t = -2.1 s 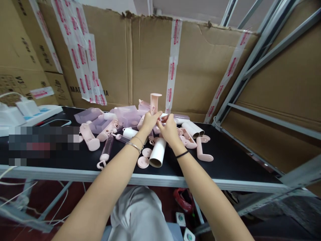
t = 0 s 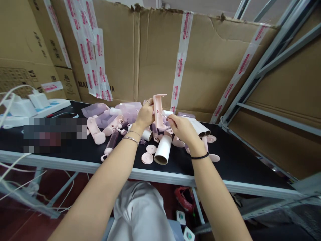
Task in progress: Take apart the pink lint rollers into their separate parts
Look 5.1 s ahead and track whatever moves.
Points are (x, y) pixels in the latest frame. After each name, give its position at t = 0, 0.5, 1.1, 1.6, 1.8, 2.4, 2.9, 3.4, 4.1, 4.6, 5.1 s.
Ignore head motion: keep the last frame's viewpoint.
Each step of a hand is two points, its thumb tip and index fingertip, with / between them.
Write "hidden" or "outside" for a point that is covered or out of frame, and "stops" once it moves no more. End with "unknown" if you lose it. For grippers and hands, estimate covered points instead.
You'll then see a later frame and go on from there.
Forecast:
pink roller frame: (160, 112) (161, 113) (163, 114) (164, 116) (164, 116) (162, 114) (167, 109) (160, 114) stops
left hand: (159, 111)/(162, 110) (160, 113)/(163, 112) (162, 114)/(163, 114) (162, 116)/(159, 119) (160, 117)/(159, 118) (162, 114)/(163, 112) (166, 117)/(170, 112) (167, 116)/(167, 110) (166, 115)/(165, 113) (165, 115)/(166, 116) (169, 117)/(169, 113)
right hand: (169, 120)/(166, 122) (169, 120)/(167, 123) (172, 121)/(170, 126) (175, 122)/(173, 128) (175, 123)/(173, 128) (173, 121)/(167, 120) (176, 118)/(175, 118) (174, 119)/(171, 118) stops

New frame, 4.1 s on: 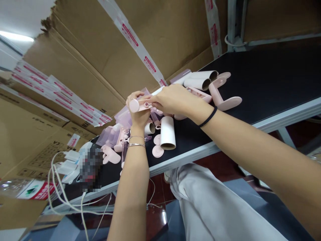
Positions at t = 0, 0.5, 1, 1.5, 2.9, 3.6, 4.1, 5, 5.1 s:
pink roller frame: (141, 105) (141, 106) (142, 106) hidden (142, 104) (136, 113) (139, 115) (158, 103) (158, 103)
small screwdriver: hidden hidden hidden hidden hidden hidden hidden (154, 87) (169, 74)
right hand: (153, 103)/(153, 102) (154, 104)/(153, 102) (154, 103)/(154, 102) (161, 100)/(160, 100) (151, 106)/(152, 105) (148, 115)/(146, 112) unknown

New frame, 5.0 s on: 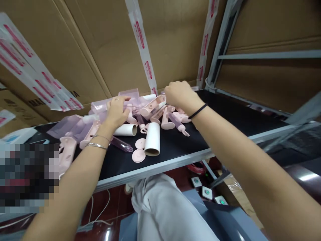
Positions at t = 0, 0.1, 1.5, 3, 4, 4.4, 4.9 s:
white lint roll: (152, 139) (152, 139) (152, 139) (152, 139) (150, 140) (144, 119) (145, 119)
round pink end cap: (138, 155) (138, 155) (138, 155) hidden (111, 100) (131, 99) (139, 106)
small screwdriver: (163, 92) (178, 86) hidden (235, 122) stops
left hand: (127, 109)/(131, 100) (126, 106)/(129, 100) (128, 104)/(132, 103) (131, 102)/(138, 108) (107, 93)/(112, 92) (131, 96)/(131, 94) (135, 102)/(144, 104)
right hand: (171, 93)/(169, 95) (188, 88)/(185, 89) (191, 117)/(191, 113) (129, 128)/(131, 128) (154, 146)/(141, 141) (139, 126)/(137, 114) (141, 126)/(141, 119)

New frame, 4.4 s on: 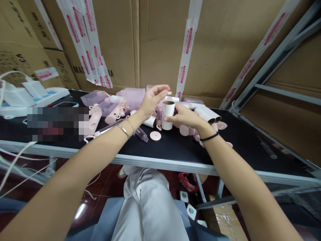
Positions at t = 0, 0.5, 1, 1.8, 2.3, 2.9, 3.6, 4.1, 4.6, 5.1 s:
white lint roll: (168, 115) (169, 116) (169, 117) (176, 123) (177, 124) (177, 123) (181, 111) (179, 114) (186, 104) (188, 104)
round pink end cap: (168, 92) (172, 102) (172, 105) (177, 109) (179, 110) (181, 110) (188, 100) (184, 103) (199, 97) hidden
round pink end cap: hidden hidden hidden (167, 124) (167, 124) (167, 124) (167, 124) (167, 124) (167, 124) (178, 124)
left hand: (169, 90)/(168, 89) (173, 97)/(175, 101) (174, 100)/(175, 107) (165, 91)/(166, 98) (165, 95)/(167, 100) (167, 127)/(167, 126) (163, 119)/(173, 114) (166, 123)/(169, 121) (172, 119)/(172, 119) (174, 135)/(170, 129)
right hand: (163, 119)/(163, 109) (165, 120)/(166, 114) (168, 109)/(169, 101) (171, 112)/(178, 111) (173, 108)/(162, 109) (171, 115)/(174, 113) (177, 105)/(182, 99) (174, 106)/(177, 103) (196, 87)/(197, 94) (199, 87)/(197, 95)

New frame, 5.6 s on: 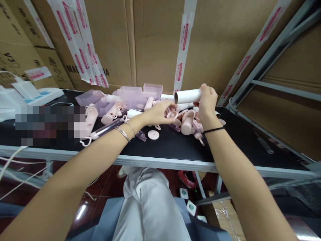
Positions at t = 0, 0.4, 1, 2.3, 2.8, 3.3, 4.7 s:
white lint roll: (189, 96) (183, 98) (177, 93) (162, 94) (161, 93) (142, 84) hidden
round pink end cap: hidden hidden (191, 95) (171, 102) (170, 100) (151, 83) hidden
round pink end cap: (172, 114) (165, 99) (163, 88) hidden hidden hidden hidden
left hand: (174, 120)/(177, 109) (170, 107)/(170, 87) (167, 93)/(168, 76) (173, 109)/(159, 75) (172, 104)/(155, 75) (154, 83)/(131, 74) unknown
right hand: (202, 83)/(197, 89) (197, 84)/(192, 90) (192, 81)/(183, 90) unknown

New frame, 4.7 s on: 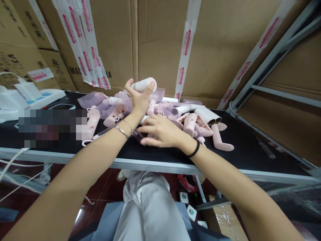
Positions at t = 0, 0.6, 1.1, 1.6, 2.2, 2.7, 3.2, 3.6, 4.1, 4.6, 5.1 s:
pink roller frame: (190, 124) (190, 124) (194, 100) (182, 108) (183, 110) (186, 110) (185, 113) (186, 114) (184, 114) (183, 112) (182, 108)
white lint roll: hidden hidden (161, 94) (171, 105) (169, 106) (171, 107) (173, 111) (176, 112) (175, 112) (175, 110) (173, 108)
right hand: (139, 141)/(137, 132) (194, 111)/(197, 114) (189, 92)/(184, 88) (183, 90)/(179, 87) (181, 91)/(181, 91) (180, 91)/(183, 90) (178, 92)/(176, 94) (180, 89)/(177, 95) (185, 87)/(177, 93) (186, 88)/(176, 93) (196, 85)/(181, 88)

